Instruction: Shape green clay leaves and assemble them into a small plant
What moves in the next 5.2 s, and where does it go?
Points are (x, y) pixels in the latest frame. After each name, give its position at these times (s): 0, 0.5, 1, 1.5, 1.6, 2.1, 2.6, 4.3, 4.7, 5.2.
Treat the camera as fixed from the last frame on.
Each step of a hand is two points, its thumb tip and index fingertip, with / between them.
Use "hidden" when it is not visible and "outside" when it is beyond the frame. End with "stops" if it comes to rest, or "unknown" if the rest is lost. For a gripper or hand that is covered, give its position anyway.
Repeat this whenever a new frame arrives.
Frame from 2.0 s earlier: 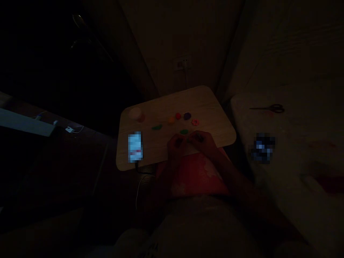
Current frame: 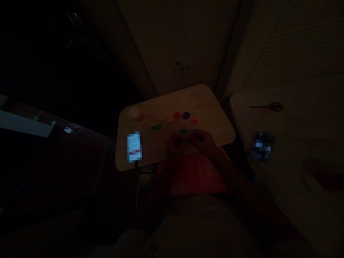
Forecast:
light blue plastic sculpting tool: hidden hidden hidden hidden hidden hidden hidden (206, 130) (200, 136) (193, 138)
left hand: (188, 138)/(184, 140) (187, 139)/(185, 140) (185, 137)/(183, 140) (187, 138)/(185, 138) (187, 138)/(185, 139) (187, 138)/(185, 140) (184, 135)/(182, 141) (185, 149)/(188, 141) (185, 140)/(185, 135) (183, 140)/(185, 140)
right hand: (189, 138)/(189, 138) (189, 138)/(189, 139) (188, 139)/(188, 139) (189, 138)/(190, 139) (189, 137)/(191, 139) (189, 138)/(190, 139) (188, 139)/(189, 140) (203, 126)/(202, 130) (196, 137)/(195, 137) (196, 139)/(193, 140)

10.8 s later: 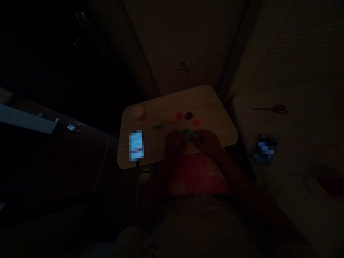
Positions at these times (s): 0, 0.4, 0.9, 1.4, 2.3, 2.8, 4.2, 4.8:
light blue plastic sculpting tool: (193, 135) (194, 131) (200, 127) (208, 125) (201, 136) (199, 138) stops
left hand: (186, 140)/(186, 137) (183, 139)/(184, 136) (190, 145)/(194, 139) (191, 147)/(196, 142) stops
right hand: (193, 138)/(192, 135) (193, 134)/(194, 134) (201, 130)/(200, 132) (203, 129)/(203, 130) (204, 137)/(203, 136) (201, 138)/(199, 138) (199, 137)/(195, 140) (199, 137)/(196, 140)

